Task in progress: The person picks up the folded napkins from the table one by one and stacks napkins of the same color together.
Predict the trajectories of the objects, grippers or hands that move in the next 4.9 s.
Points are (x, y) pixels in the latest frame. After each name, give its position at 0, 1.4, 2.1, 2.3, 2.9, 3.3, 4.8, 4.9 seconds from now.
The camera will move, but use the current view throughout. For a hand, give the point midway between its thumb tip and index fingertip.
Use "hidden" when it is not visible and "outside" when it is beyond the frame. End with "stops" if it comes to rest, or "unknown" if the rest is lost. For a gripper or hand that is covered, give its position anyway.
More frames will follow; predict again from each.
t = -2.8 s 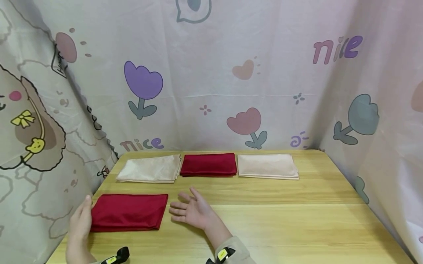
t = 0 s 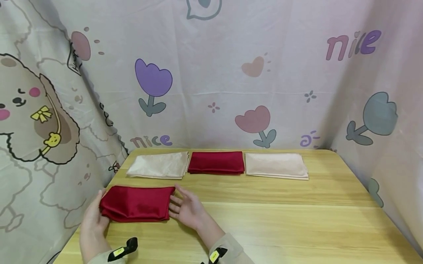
folded red satin napkin: (137, 204) (137, 204) (140, 201) (140, 201) (142, 195) (147, 190) (163, 180) (164, 180)
left hand: (96, 189) (106, 198) (111, 192) (110, 193) (113, 189) (121, 185) (138, 177) (139, 176)
right hand: (172, 188) (149, 205) (152, 204) (152, 203) (157, 196) (164, 191) (182, 179) (183, 179)

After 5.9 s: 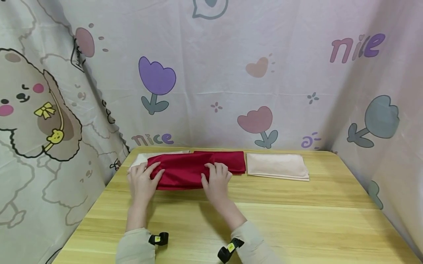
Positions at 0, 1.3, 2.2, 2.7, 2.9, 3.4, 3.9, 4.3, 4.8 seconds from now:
folded red satin napkin: (180, 171) (203, 161) (211, 159) (214, 158) (215, 158) stops
left hand: (156, 167) (180, 157) (188, 155) (192, 154) (194, 155) (196, 156) (197, 158) stops
right hand: (199, 170) (220, 162) (226, 160) (228, 160) (229, 160) (230, 159) stops

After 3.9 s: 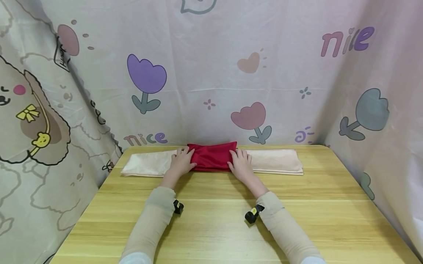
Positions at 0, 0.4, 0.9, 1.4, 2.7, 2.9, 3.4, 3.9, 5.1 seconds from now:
left hand: (191, 156) (191, 158) (190, 159) (189, 159) (185, 159) (184, 158) (179, 158) (170, 158) (134, 156)

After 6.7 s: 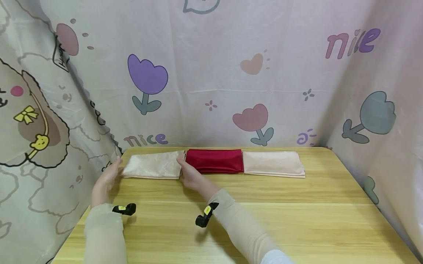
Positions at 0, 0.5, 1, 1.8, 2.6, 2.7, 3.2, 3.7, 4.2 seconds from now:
folded cream satin napkin: (154, 165) (153, 165) (154, 165) (147, 168) (146, 170) stops
right hand: (172, 160) (170, 161) (171, 163) (169, 162) (166, 160) (166, 159) (168, 158) (159, 159) (153, 163)

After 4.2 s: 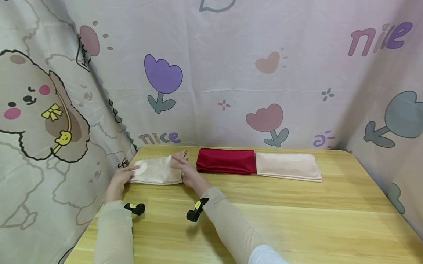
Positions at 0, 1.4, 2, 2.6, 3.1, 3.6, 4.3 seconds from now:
folded cream satin napkin: (159, 169) (161, 168) (168, 164) (177, 161) (184, 158) (193, 159) (205, 160)
left hand: (129, 172) (137, 169) (145, 164) (152, 161) (159, 160) (168, 161) (179, 161)
right hand: (167, 162) (174, 167) (184, 165) (192, 161) (201, 161) (210, 163) (221, 164)

